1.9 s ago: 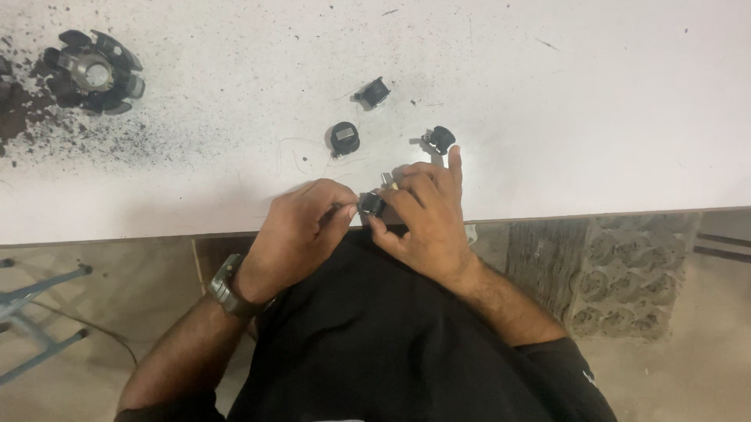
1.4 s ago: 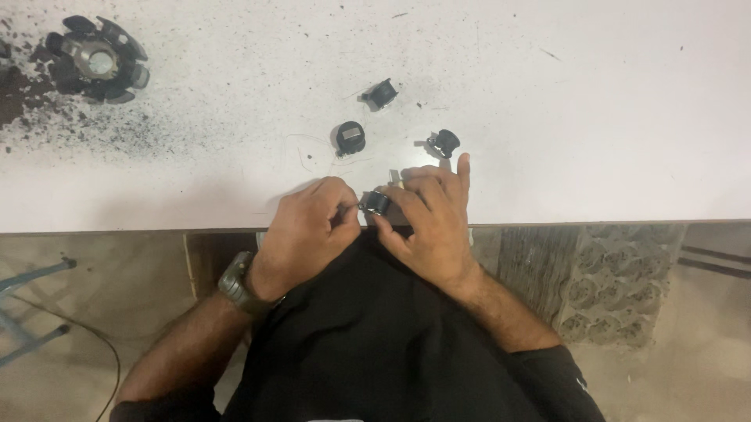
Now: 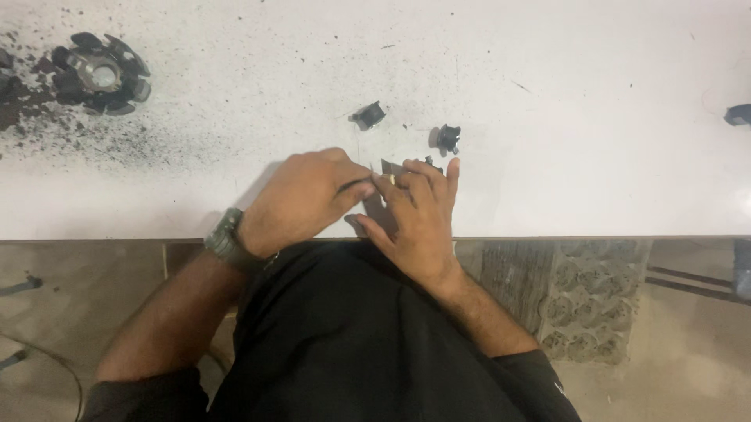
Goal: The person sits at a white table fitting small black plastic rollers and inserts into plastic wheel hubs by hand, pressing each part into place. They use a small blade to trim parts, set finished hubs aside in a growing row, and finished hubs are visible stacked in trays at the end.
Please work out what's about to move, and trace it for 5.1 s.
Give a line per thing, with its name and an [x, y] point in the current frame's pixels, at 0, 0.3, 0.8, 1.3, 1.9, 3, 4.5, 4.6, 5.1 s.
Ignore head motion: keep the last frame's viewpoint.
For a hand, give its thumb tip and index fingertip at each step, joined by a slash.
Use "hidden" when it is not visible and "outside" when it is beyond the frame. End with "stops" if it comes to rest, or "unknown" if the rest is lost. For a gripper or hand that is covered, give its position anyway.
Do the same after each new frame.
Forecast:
small blade with taped grip: [391, 175] [387, 191] [385, 237] [379, 239] [378, 242] [385, 193] [376, 198] stops
left hand: [366, 188]/[368, 178] [347, 229]/[368, 196] [352, 223]/[353, 213] [350, 222]/[347, 224] [349, 223]/[347, 217] [336, 208]/[342, 200] [337, 225]/[338, 215] [331, 225]/[332, 215] [339, 216]/[338, 207]
right hand: [368, 219]/[379, 184] [366, 221]/[380, 198] [382, 233]/[381, 223] [370, 233]/[373, 226] [370, 238]/[372, 232] [363, 227]/[371, 201] [356, 233]/[369, 211] stops

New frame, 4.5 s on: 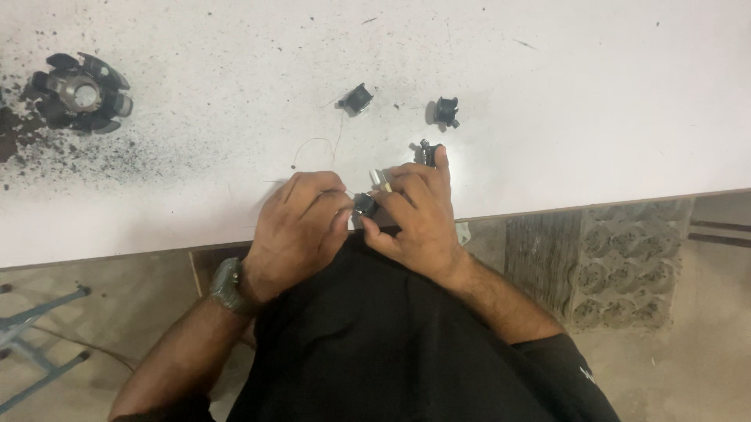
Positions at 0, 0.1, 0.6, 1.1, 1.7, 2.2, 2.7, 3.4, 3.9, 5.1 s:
small black plastic bobbin: [364, 205] [363, 205] [366, 205] [372, 199] [372, 198] [379, 193] [423, 124] stops
small black plastic bobbin: [357, 98] [357, 98] [357, 98] [357, 98] [357, 98] [357, 98] [353, 102] [362, 197] [363, 198] [357, 201]
small blade with taped grip: [381, 183] [382, 184] [385, 182] [383, 227] [390, 233] [397, 227] [422, 178] [384, 178] [385, 181] [377, 231]
left hand: [343, 215]/[343, 205] [337, 215]/[337, 205] [344, 207]/[341, 197] [349, 208]/[340, 205] [352, 219]/[343, 210] [360, 211]/[355, 208] [361, 119]/[346, 90] [334, 226]/[350, 178] [320, 243]/[319, 225] [344, 220]/[342, 213]
right hand: [365, 221]/[376, 197] [365, 221]/[375, 198] [369, 222]/[376, 199] [384, 226]/[382, 220] [382, 220]/[371, 217] [390, 216]/[383, 211] [423, 196]/[408, 189] [368, 214]/[370, 186] [360, 215]/[371, 191] [369, 226]/[371, 220]

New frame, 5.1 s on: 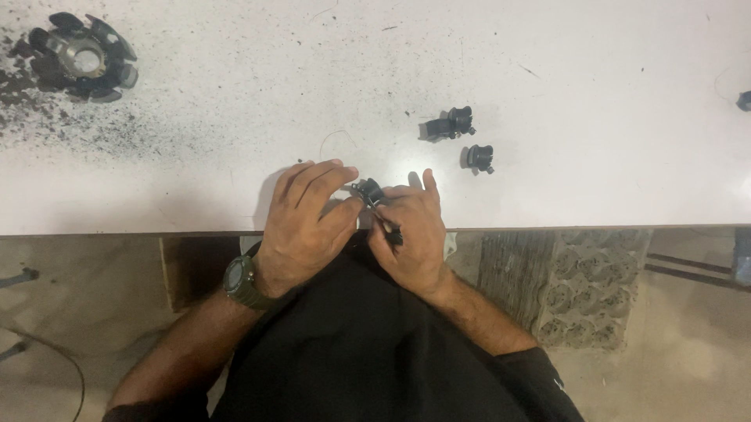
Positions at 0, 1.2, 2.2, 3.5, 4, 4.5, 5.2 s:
small black plastic bobbin: [368, 192] [364, 195] [356, 203] [410, 179] hidden hidden hidden
small blade with taped grip: [385, 223] [378, 230] [376, 185] [435, 207] [453, 147] [469, 94] [315, 127]
left hand: [355, 209]/[355, 202] [348, 209]/[350, 197] [344, 208]/[343, 199] [367, 219]/[367, 212] [156, 166]/[149, 161] outside [112, 80]/outside
right hand: [376, 218]/[381, 211] [375, 218]/[372, 217] [358, 221]/[366, 195] [429, 206]/[443, 195] [437, 132]/[445, 127] [474, 106]/[480, 78] [320, 139]/[324, 124]

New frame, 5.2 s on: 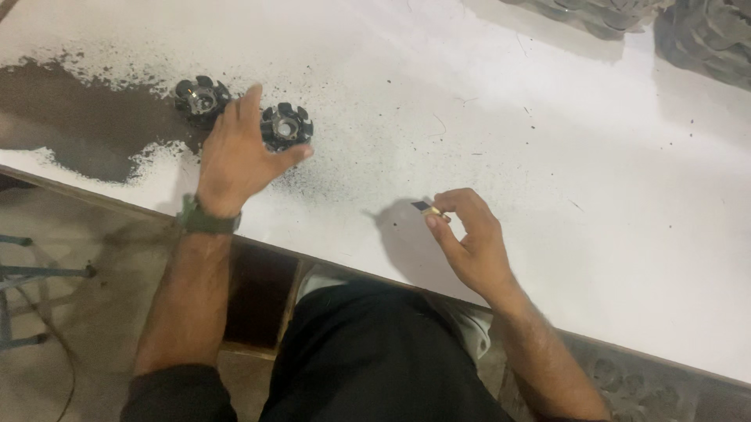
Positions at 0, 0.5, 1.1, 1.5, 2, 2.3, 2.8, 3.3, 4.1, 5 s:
small blade with taped grip: [431, 210] [508, 245] [460, 284] [470, 276] [470, 272] [473, 278] [466, 289] [462, 284] [460, 285] [466, 278]
black spoked hub with metal center: [285, 127] [389, 206] [439, 266] [436, 271] [435, 267] [446, 269] [439, 268] stops
left hand: [312, 152]/[258, 85] [404, 230]/[401, 167] [419, 285]/[467, 250] [449, 300]/[436, 242] [415, 267]/[406, 262] [442, 294]/[452, 271] [440, 272]/[441, 258] [443, 273]/[444, 263] [439, 264]/[439, 256] [436, 258]/[438, 243]
right hand: [433, 219]/[436, 210] [505, 253]/[509, 250] [457, 286]/[470, 276] [466, 277]/[477, 271] [462, 271]/[471, 264] [466, 277]/[476, 266] [455, 285]/[466, 274] [456, 281]/[464, 272] [455, 283]/[460, 273] [460, 275]/[469, 269]

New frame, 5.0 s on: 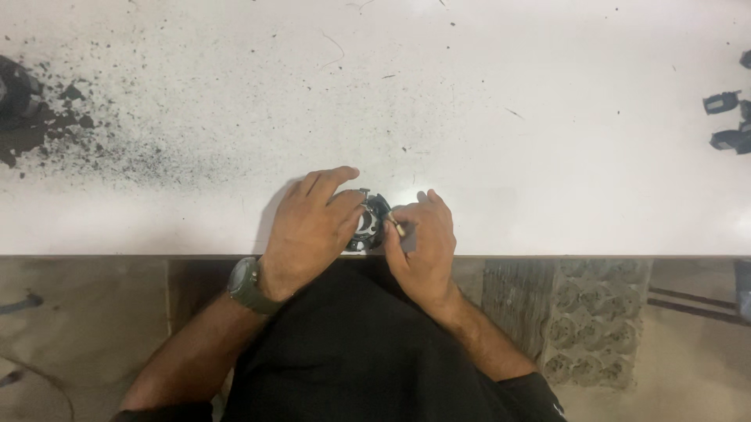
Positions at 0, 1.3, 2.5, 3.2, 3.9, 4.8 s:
small blade with taped grip: [397, 225] [383, 242] [481, 188] [502, 166] [390, 220] [379, 230]
black spoked hub with metal center: [361, 220] [362, 229] [461, 185] [483, 161] stops
black spoked hub with metal center: [12, 91] [12, 91] [12, 91] [356, 222] [348, 218] [351, 218]
left hand: [360, 211]/[358, 194] [349, 225]/[353, 208] unknown
right hand: [391, 223]/[396, 216] [374, 237]/[378, 230] [471, 185]/[479, 180] [495, 169]/[505, 162] [383, 220]/[389, 211] [375, 228]/[377, 219]

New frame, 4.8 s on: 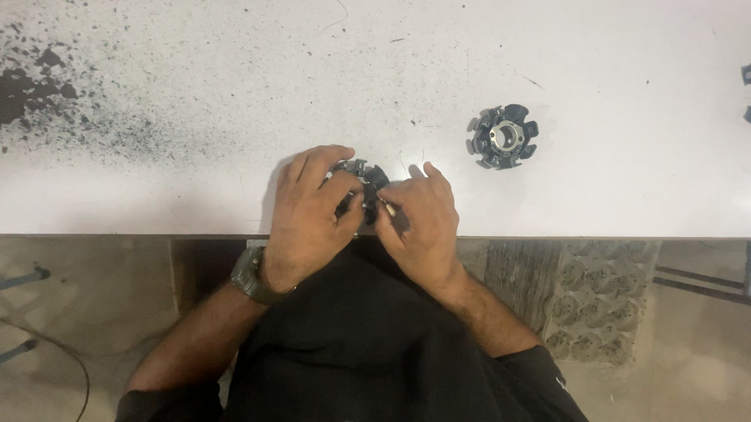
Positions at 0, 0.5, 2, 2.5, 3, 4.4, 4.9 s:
small blade with taped grip: [387, 206] [391, 205] [394, 199] [391, 208] [387, 209] [428, 175] [428, 175]
black spoked hub with metal center: [357, 193] [358, 193] [357, 196] [359, 204] [358, 204] [375, 202] [505, 139]
left hand: [357, 199]/[356, 186] [361, 191]/[356, 186] [351, 184]/[355, 168] [354, 187]/[356, 177] [347, 195]/[346, 182] [229, 158]/[204, 142] [233, 162]/[202, 142]
right hand: [383, 204]/[385, 195] [383, 202]/[388, 192] [386, 196]/[392, 188] [383, 206]/[388, 196] [378, 206]/[382, 197] [387, 225]/[407, 200] [462, 165]/[495, 149]

